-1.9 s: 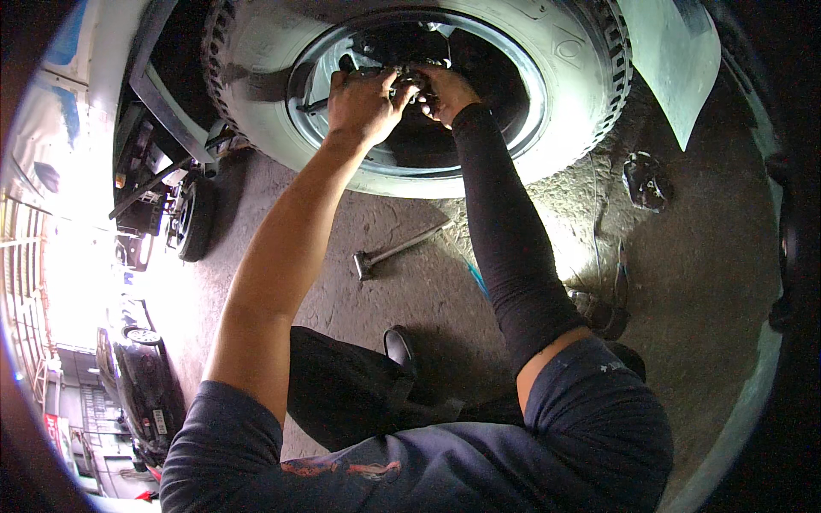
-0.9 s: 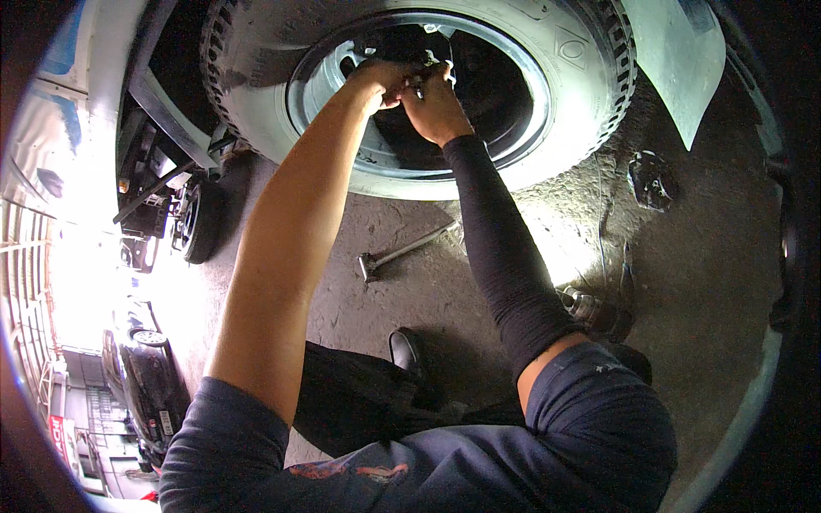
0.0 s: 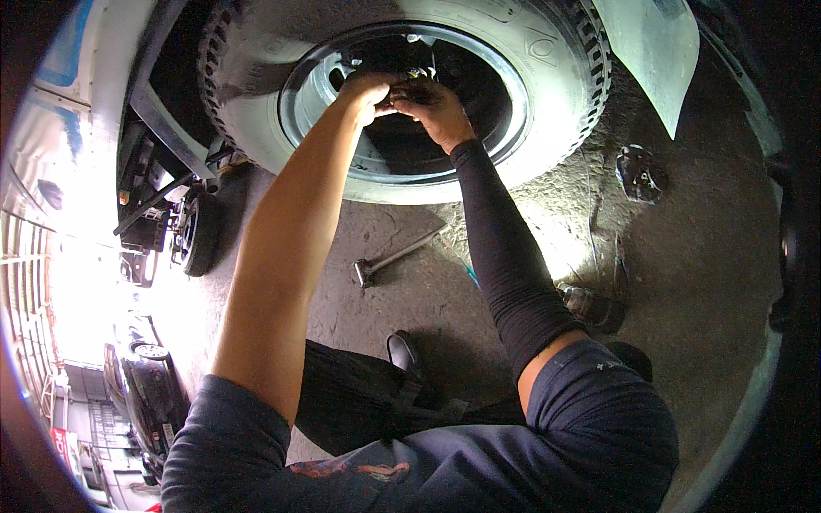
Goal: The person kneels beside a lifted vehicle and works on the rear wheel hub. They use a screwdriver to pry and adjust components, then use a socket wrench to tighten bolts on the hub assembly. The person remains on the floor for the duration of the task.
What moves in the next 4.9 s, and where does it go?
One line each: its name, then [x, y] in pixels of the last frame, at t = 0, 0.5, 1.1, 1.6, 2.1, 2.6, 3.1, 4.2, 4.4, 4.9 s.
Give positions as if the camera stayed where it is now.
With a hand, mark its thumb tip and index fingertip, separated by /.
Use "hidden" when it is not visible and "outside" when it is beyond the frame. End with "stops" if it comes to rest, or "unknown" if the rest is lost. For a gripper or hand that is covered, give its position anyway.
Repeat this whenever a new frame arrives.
ratchet socket wrench: hidden [431, 148] [403, 156] [402, 152] [417, 145] [433, 143] [427, 140] stops
left hand: [393, 76]/[404, 78] [390, 80]/[392, 84] [395, 75]/[390, 76] [406, 90]/[384, 85] [404, 99]/[393, 99] [389, 83]/[401, 95] [401, 94]/[386, 93] [398, 85]/[398, 93] [385, 86]/[400, 98] [406, 95]/[390, 100]
right hand: [397, 104]/[395, 92] [394, 106]/[399, 109] [403, 85]/[400, 95] [404, 81]/[403, 91] [405, 76]/[394, 85] [396, 79]/[397, 96] [395, 82]/[404, 94] [399, 82]/[390, 88] [397, 79]/[395, 91] [397, 82]/[388, 89]

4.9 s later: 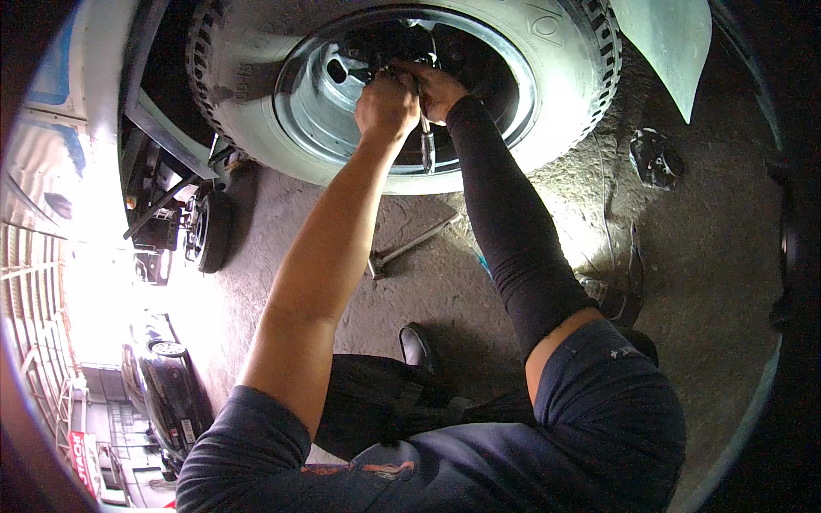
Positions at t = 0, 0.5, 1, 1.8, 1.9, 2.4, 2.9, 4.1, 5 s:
left hand: [408, 83]/[392, 88] [397, 85]/[387, 85] [393, 71]/[406, 83] [389, 74]/[396, 75] [388, 69]/[398, 80] [409, 90]/[396, 88] [398, 82]/[388, 87] [389, 76]/[395, 87] [405, 76]/[389, 76]

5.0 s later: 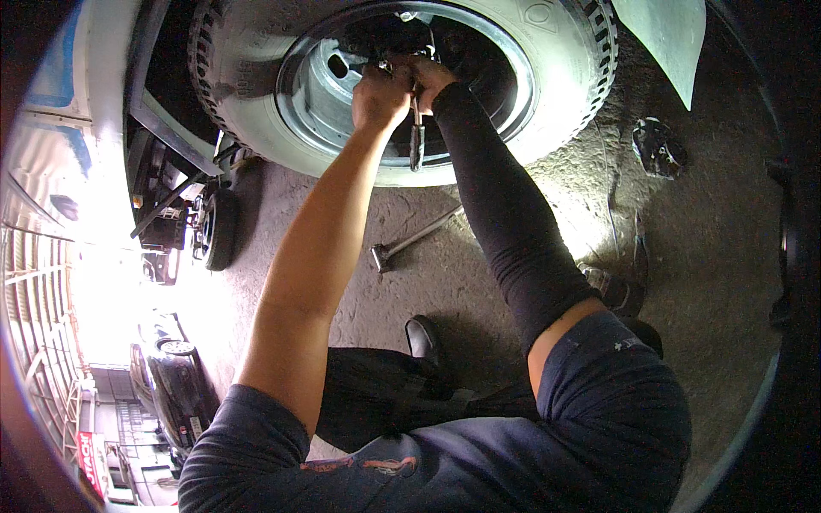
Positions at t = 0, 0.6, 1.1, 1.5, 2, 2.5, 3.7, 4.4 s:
ratchet socket wrench: [417, 124] [422, 125] [425, 125] [415, 124] [416, 123] [425, 125] [528, 206] hidden
left hand: [406, 69]/[389, 70] [403, 79]/[395, 80] [410, 76]/[393, 80] [407, 64]/[398, 77] [393, 82]/[386, 76] [382, 72]/[393, 81] [471, 168]/[470, 164] [546, 198]/[530, 205]
right hand: [393, 61]/[388, 68] [395, 61]/[390, 68] [395, 59]/[385, 67] [398, 60]/[388, 61] [387, 65]/[382, 69] [384, 68]/[389, 79] [532, 216]/[539, 205] [582, 201]/[578, 196]

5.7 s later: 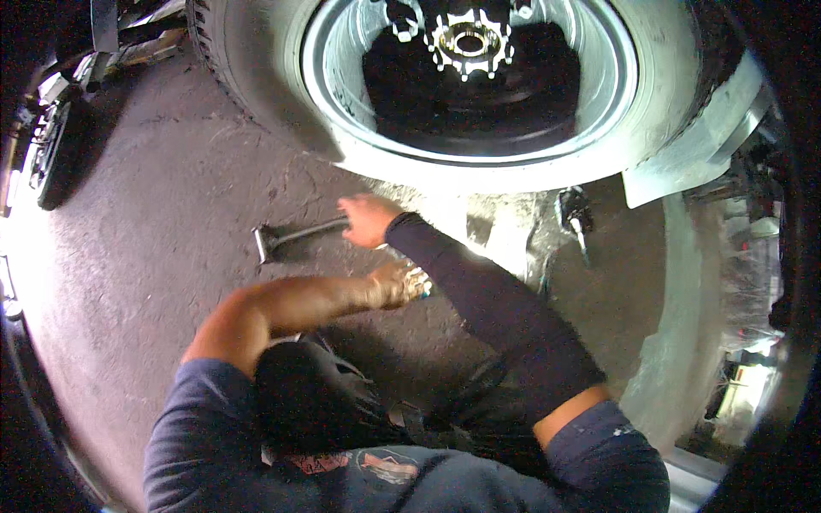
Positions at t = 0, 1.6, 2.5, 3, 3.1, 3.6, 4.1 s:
blue-handled screwdriver: [421, 285] [493, 129] [465, 134] [444, 159] [414, 199] [366, 291] [351, 303]
metal hammer: [308, 232] [319, 253] stops
left hand: [408, 295]/[417, 286] [467, 156]/[504, 151] [446, 162]/[471, 146] [417, 193]/[447, 174] [376, 227]/[414, 211] [346, 339]/[364, 340] [221, 368]/[202, 337]
right hand: [351, 238]/[350, 212] [514, 97]/[486, 87] [483, 91]/[459, 91] [452, 120]/[439, 106] [432, 155]/[429, 146] [360, 261]/[364, 251] [399, 309]/[414, 287]

